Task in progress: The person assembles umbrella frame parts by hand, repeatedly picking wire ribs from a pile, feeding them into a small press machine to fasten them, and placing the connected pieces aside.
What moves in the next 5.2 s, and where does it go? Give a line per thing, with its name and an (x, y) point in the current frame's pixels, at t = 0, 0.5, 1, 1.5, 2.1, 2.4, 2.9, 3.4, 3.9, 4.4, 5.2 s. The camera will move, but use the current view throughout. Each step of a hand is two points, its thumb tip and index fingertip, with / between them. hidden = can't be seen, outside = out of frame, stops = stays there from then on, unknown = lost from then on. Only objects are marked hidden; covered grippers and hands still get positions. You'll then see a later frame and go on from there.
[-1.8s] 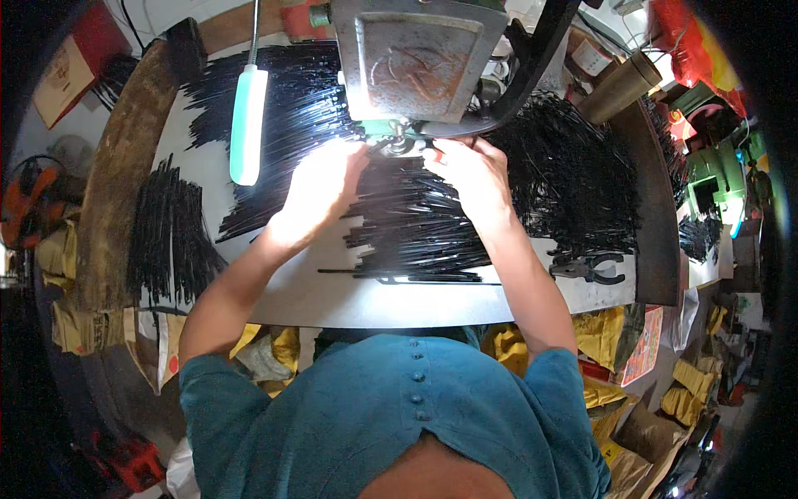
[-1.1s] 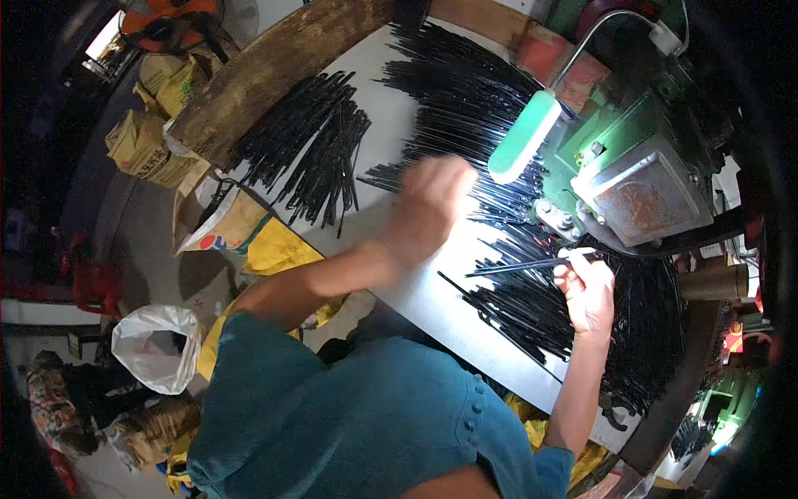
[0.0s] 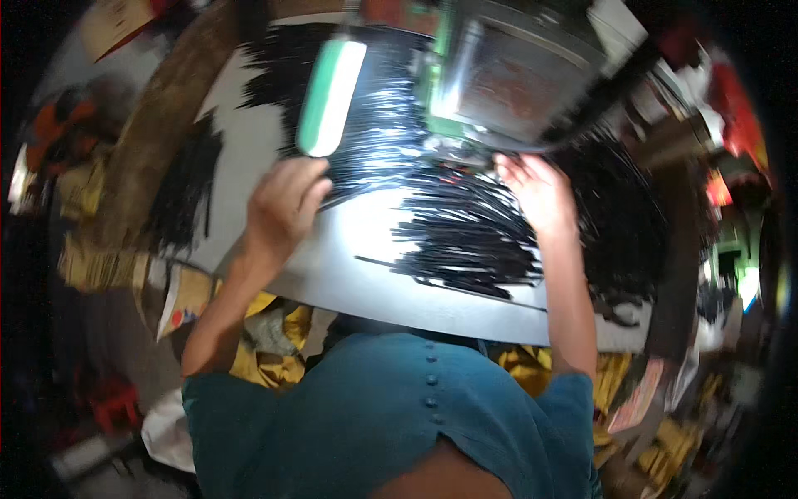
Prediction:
black hinged umbrella rib assembly: (455, 156) (468, 148) (469, 147) (470, 149) (455, 175) (441, 184) (397, 190) (401, 200) (408, 214) stops
thin black wire rib: hidden hidden hidden hidden hidden hidden hidden hidden (565, 247) (506, 222) (509, 224)
left hand: (322, 185)/(319, 163) (440, 129)/(449, 144) (438, 126)/(445, 140) (436, 136)/(444, 148) (416, 133)/(424, 142) (410, 136)/(417, 147) (411, 137)/(416, 142) (424, 156)/(427, 155) (434, 165)/(441, 164) (432, 166)/(438, 165) (442, 174)/(445, 169)
right hand: (523, 158)/(512, 157) (516, 150)/(502, 149) (515, 152)/(503, 147) (514, 157)/(501, 158) (679, 498)/outside unknown

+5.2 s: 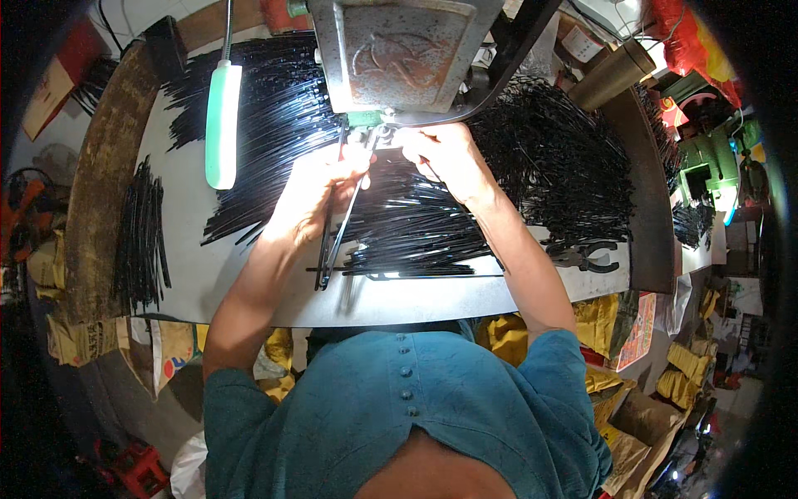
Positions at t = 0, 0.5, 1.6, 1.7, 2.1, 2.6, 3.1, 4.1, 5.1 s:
black hinged umbrella rib assembly: (339, 215) (341, 214) (350, 209) (350, 209) (266, 193) hidden hidden hidden hidden
thin black wire rib: (449, 197) (446, 198) (372, 218) (372, 218) (278, 210) hidden hidden hidden hidden
black hinged umbrella rib assembly: hidden hidden hidden hidden hidden hidden (379, 173) (419, 181) (388, 140)
left hand: (366, 166)/(369, 160) (367, 166)/(370, 161) (366, 156)/(370, 163) (367, 155)/(371, 162) (268, 174)/(270, 174) (348, 194)/(344, 189) (369, 188)/(364, 179) (391, 173)/(399, 170) (353, 146)/(354, 138)
right hand: (407, 135)/(403, 149) (402, 135)/(399, 150) (410, 138)/(402, 149) (420, 137)/(412, 147) (476, 148)/(475, 155) (478, 174)/(485, 173) (473, 174)/(482, 175) (456, 200)/(461, 210) (408, 142)/(398, 149)

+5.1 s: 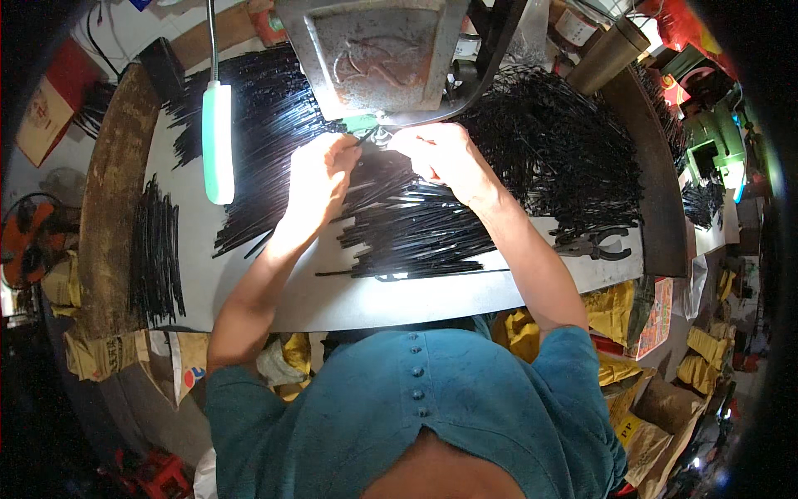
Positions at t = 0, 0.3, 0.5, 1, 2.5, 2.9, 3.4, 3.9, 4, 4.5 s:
black hinged umbrella rib assembly: (387, 141) (386, 134) (385, 132) (384, 133) (424, 141) (405, 132) (404, 132) (392, 132) (382, 135) (375, 202)
black channel umbrella rib: hidden hidden hidden hidden (340, 160) (354, 146) (356, 145) (348, 139) (348, 144) hidden
left hand: (353, 150)/(353, 141) (357, 152)/(359, 144) (359, 151)/(358, 142) (358, 152)/(358, 144) (336, 172)/(335, 150) (355, 155)/(353, 138) (357, 158)/(352, 143) (349, 155)/(350, 135) (338, 160)/(336, 145) (372, 208)/(372, 221)
right hand: (406, 141)/(396, 149) (402, 138)/(395, 149) (402, 138)/(395, 147) (401, 138)/(397, 149) (440, 128)/(432, 132) (422, 132)/(415, 130) (412, 129)/(410, 127) (416, 132)/(417, 127) (433, 131)/(426, 131) (389, 179)/(386, 179)

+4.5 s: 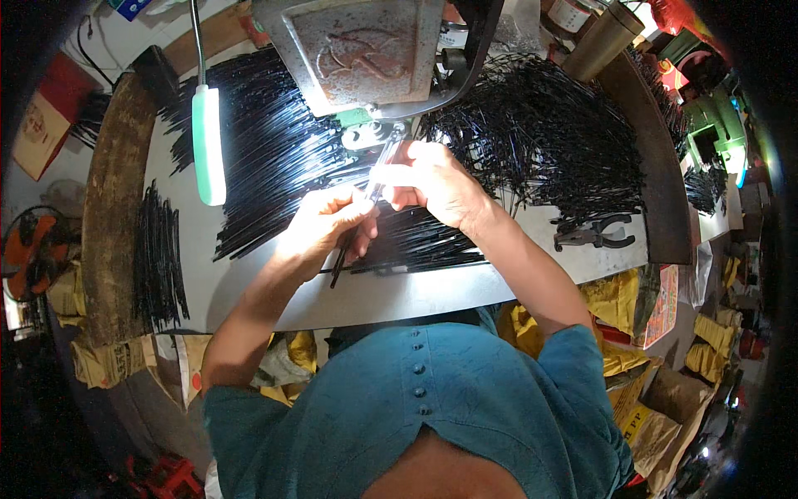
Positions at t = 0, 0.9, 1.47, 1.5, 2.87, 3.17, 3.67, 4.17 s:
black hinged umbrella rib assembly: (372, 197) (377, 125) (377, 127) (377, 127) (363, 134) (367, 132) (338, 205) (349, 212)
left hand: (369, 204)/(369, 217) (341, 122)/(354, 126) (341, 124)/(354, 132) (340, 124)/(354, 131) (331, 130)/(342, 130) (331, 128)/(339, 133) (340, 149)/(346, 147) (359, 161)/(366, 157)
right hand: (384, 173)/(382, 174) (427, 112)/(409, 114) (427, 116)/(410, 114) (428, 116)/(410, 114) (420, 120)/(406, 122) (519, 158)/(515, 150) (561, 149)/(561, 143) (414, 140)/(409, 140)

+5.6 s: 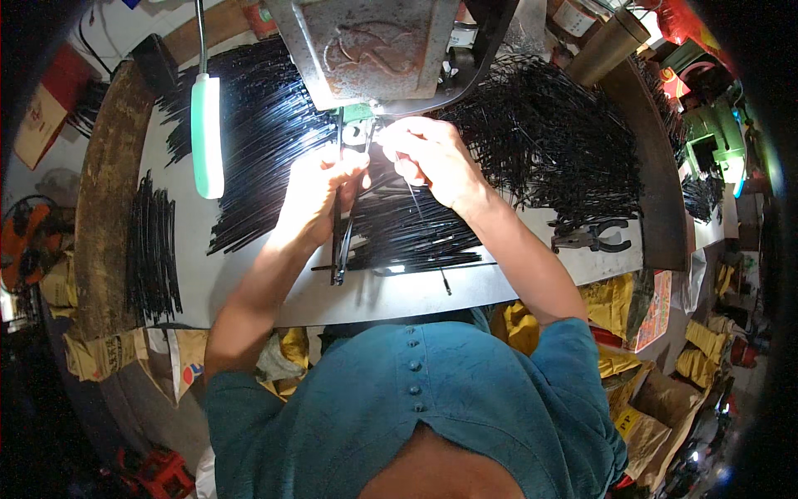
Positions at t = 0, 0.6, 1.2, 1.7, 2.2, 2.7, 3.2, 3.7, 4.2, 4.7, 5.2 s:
black hinged umbrella rib assembly: (345, 210) (353, 207) (352, 205) (321, 206) (326, 213) hidden hidden hidden hidden hidden hidden
thin black wire rib: (420, 212) (399, 213) (419, 216) (367, 216) (354, 222) (257, 248) (187, 270) stops
black hinged umbrella rib assembly: hidden hidden hidden hidden hidden hidden hidden (381, 163) (362, 183) (382, 129) (380, 126)
left hand: (358, 163)/(365, 166) (366, 151)/(365, 162) (342, 157)/(350, 155) (332, 136)/(336, 144) (331, 150)/(326, 165) (239, 198)/(229, 186) (374, 176)/(367, 171) (379, 179)/(370, 178) (345, 185)/(356, 178) (347, 147)/(347, 134) (351, 142)/(350, 131)
right hand: (393, 139)/(386, 147) (387, 131)/(382, 147) (381, 141)/(370, 143) (357, 128)/(357, 140) (463, 139)/(460, 142) (503, 162)/(498, 158) (502, 165)/(494, 159) (499, 129)/(498, 122) (469, 146)/(471, 141) (401, 141)/(397, 148) (406, 134)/(392, 141)

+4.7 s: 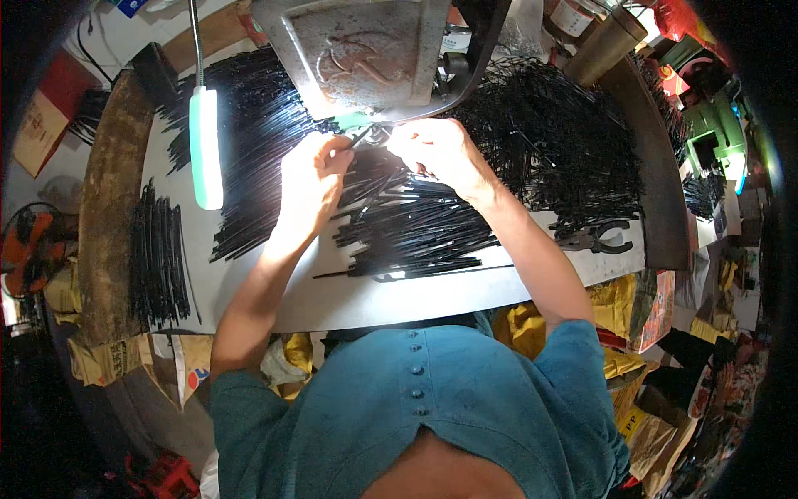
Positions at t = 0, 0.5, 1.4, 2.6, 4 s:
black hinged umbrella rib assembly: (380, 135) (378, 132) (400, 152) (401, 128) (397, 125)
black channel umbrella rib: hidden hidden (316, 192) (349, 143) (351, 141)
left hand: (346, 153)/(346, 140) (351, 148)/(350, 137) (327, 219)/(324, 210) (343, 162)/(343, 145) (342, 163)/(345, 145)
right hand: (399, 147)/(396, 154) (404, 139)/(391, 146) (400, 144)/(392, 155) (404, 131)/(406, 124) (405, 131)/(405, 122)

